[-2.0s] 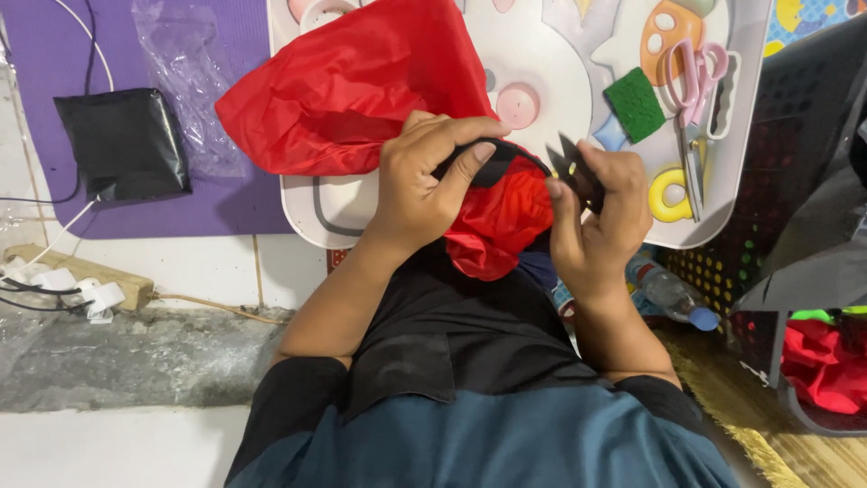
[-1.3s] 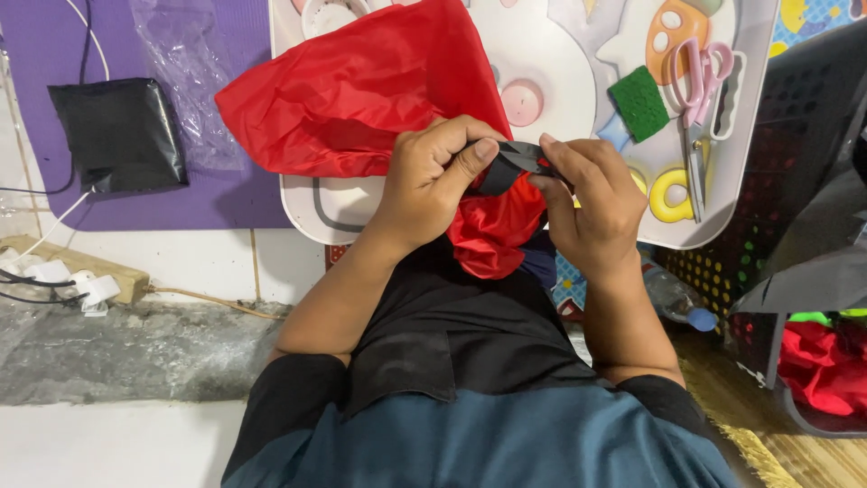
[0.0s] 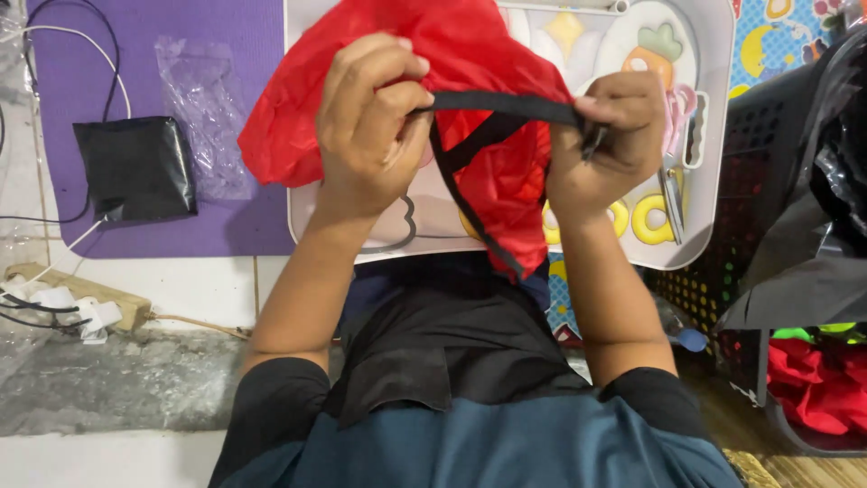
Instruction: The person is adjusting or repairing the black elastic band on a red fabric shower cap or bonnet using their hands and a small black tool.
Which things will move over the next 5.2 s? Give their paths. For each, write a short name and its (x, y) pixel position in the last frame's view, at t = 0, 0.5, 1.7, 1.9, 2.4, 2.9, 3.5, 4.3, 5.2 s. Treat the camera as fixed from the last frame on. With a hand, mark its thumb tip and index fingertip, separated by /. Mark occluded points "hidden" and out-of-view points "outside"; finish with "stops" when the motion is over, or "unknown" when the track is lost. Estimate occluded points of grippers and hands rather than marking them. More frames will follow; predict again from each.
red fabric cap with black elastic band: (440, 68) (396, 89) (386, 82) (386, 79) (390, 78) (394, 78) (385, 76) (378, 90) (380, 95)
small black thread snips: (593, 140) (537, 189) (530, 156) (528, 154) (527, 156) (530, 156) (529, 153) (535, 144) (550, 185)
left hand: (429, 88)/(424, 102) (474, 152)/(480, 132) (483, 142)/(472, 136) (481, 145)/(471, 135) (483, 139)/(475, 125) (477, 139)/(467, 135) (508, 163)/(453, 117) (496, 170)/(502, 145) (490, 167)/(486, 154)
right hand: (558, 98)/(585, 108) (528, 126)/(528, 148) (516, 166)/(538, 132) (518, 168)/(535, 139) (522, 162)/(531, 141) (530, 165)/(532, 141) (500, 164)/(512, 157) (519, 171)/(514, 154) (539, 200)/(550, 163)

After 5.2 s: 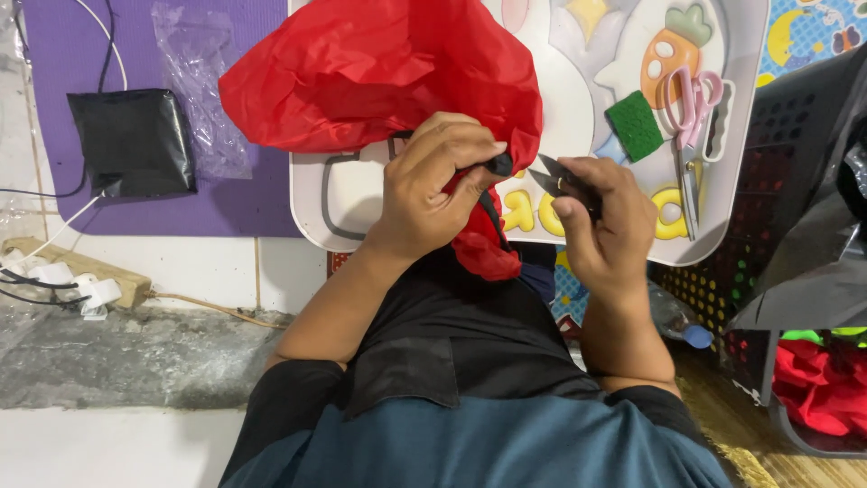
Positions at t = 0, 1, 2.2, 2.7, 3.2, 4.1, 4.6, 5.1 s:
small black thread snips: (566, 183) (549, 198) (546, 195) (587, 174) (548, 200) (543, 194) (545, 200) (559, 191)
left hand: (506, 162)/(502, 148) (507, 160)/(518, 157) (509, 163)/(518, 166) (511, 164)/(519, 163) (505, 165)/(518, 165) stops
right hand: (554, 198)/(567, 160) (538, 204)/(548, 173) (534, 197)/(543, 171) (580, 188)/(580, 159) (526, 200)/(543, 172) (537, 194)/(545, 173) (535, 202)/(541, 171) (549, 195)/(551, 174)

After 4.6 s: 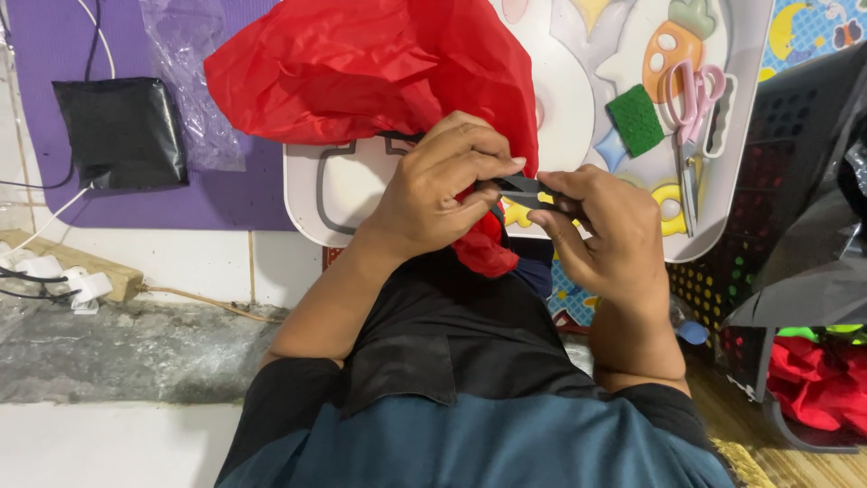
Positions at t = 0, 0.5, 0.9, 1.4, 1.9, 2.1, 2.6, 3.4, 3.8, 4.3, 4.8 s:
red fabric cap with black elastic band: (386, 75) (382, 75) (389, 74) (383, 44) (356, 44) (358, 88) (353, 100) (356, 126) (356, 127) (350, 132) (343, 126)
small black thread snips: (545, 198) (559, 188) (542, 169) (590, 109) (613, 36) (597, 50) (582, 65) (582, 128) (527, 143) (517, 152) (562, 117)
left hand: (503, 166)/(516, 171) (499, 161)/(513, 165) (524, 173)/(516, 154) (469, 131)/(499, 94) (477, 70)/(518, 36) (507, 109)/(507, 105) (473, 149)/(488, 148) (479, 139)/(484, 146) (487, 153)/(486, 148) (479, 164)/(480, 156) (469, 142)/(483, 123)
right hand: (535, 200)/(541, 168) (549, 192)/(551, 171) (500, 179)/(546, 159) (560, 111)/(571, 86) (574, 51)/(562, 45) (560, 71)/(550, 52) (533, 88)/(545, 60) (564, 152)/(582, 89) (516, 152)/(524, 119) (513, 161)/(516, 128) (516, 133)/(525, 122)

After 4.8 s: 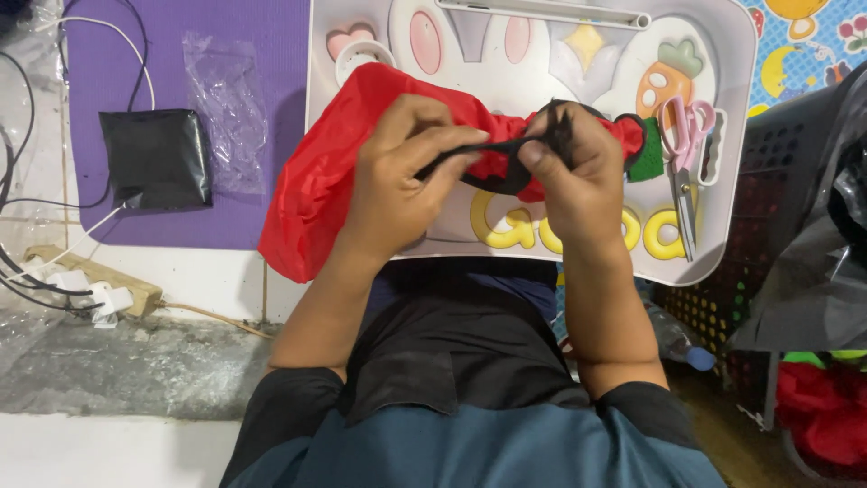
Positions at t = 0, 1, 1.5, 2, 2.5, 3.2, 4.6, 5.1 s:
red fabric cap with black elastic band: (359, 136) (443, 116) (424, 97) (418, 112) (369, 90) (351, 66) (408, 105) (404, 98)
small black thread snips: (558, 131) (653, 37) (660, 28) (673, 22) (682, 14) (643, 96) (585, 170) (562, 189)
left hand: (474, 150)/(486, 133) (366, 176)/(363, 152) (282, 163)/(281, 135) (220, 200)/(218, 162) (47, 204)/(22, 199) (44, 125)/(93, 126) (458, 161)/(450, 155) (416, 145)/(403, 133)
right hand: (517, 146)/(525, 137) (618, 59)/(610, 65) (624, 44)/(615, 50) (634, 32)/(626, 37) (643, 19)/(639, 26) (619, 86)/(620, 88) (534, 181)/(554, 167) (563, 199)/(528, 196)

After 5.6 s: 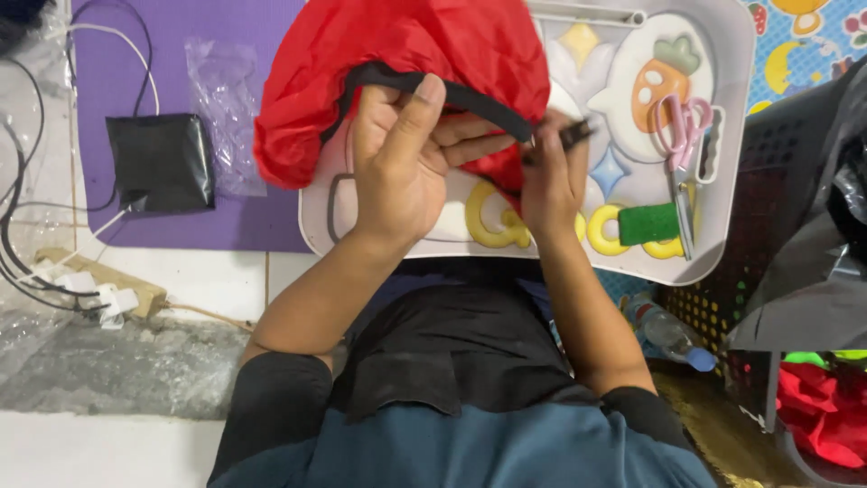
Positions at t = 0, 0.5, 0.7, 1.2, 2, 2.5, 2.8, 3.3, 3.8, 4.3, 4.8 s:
red fabric cap with black elastic band: (406, 47) (452, 77) (449, 83) (435, 97) (419, 105) (417, 107) (425, 107) (437, 101) (440, 103) (424, 98) (418, 101)
small black thread snips: (569, 136) (574, 194) (551, 232) (563, 231) (564, 235) (549, 238) (543, 214) (550, 208) (559, 206) (566, 199) (558, 156)
left hand: (426, 96)/(435, 83) (487, 136)/(477, 131) (468, 134)/(450, 131) (395, 142)/(384, 148) (414, 158)/(407, 136) (466, 176)/(435, 138) (463, 176)/(438, 146) (468, 168)/(447, 146) (455, 195)/(427, 177) (491, 178)/(482, 163) (483, 161)/(469, 153)
right hand: (553, 138)/(545, 130) (514, 176)/(548, 144) (532, 161)/(543, 157) (578, 157)/(567, 174) (580, 167)/(560, 177) (503, 191)/(508, 166) (490, 188)/(480, 165) (489, 183)/(495, 165) (499, 171)/(502, 162) (500, 172)/(509, 165) (571, 171)/(554, 139)

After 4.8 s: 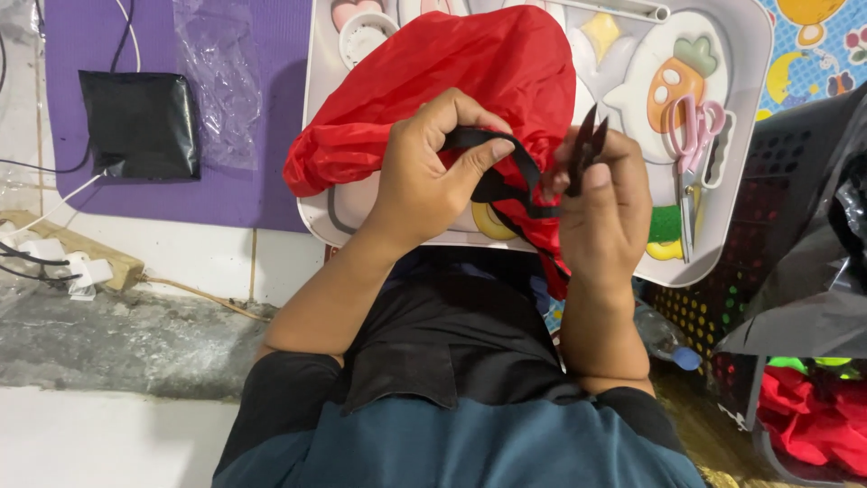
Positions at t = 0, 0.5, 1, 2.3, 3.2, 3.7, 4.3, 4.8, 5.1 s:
red fabric cap with black elastic band: (447, 81) (461, 83) (461, 80) (452, 84) (444, 86) (445, 83) (448, 85) (470, 35) (423, 64)
small black thread snips: (585, 152) (569, 169) (562, 175) (608, 182) (551, 171) (557, 172) (589, 172) outside (610, 130)
left hand: (511, 151)/(497, 142) (518, 157)/(510, 149) (527, 167)/(515, 160) (517, 165)/(508, 151) (509, 167)/(514, 154) (513, 166)/(515, 159) (521, 168)/(519, 153) (386, 5)/outside (399, 98)/(398, 121)
right hand: (599, 168)/(582, 133) (550, 182)/(573, 149) (551, 186)/(563, 159) (571, 202)/(626, 161) (533, 189)/(547, 149) (536, 184)/(549, 154) (543, 197)/(589, 154) outside (579, 113)/(589, 105)

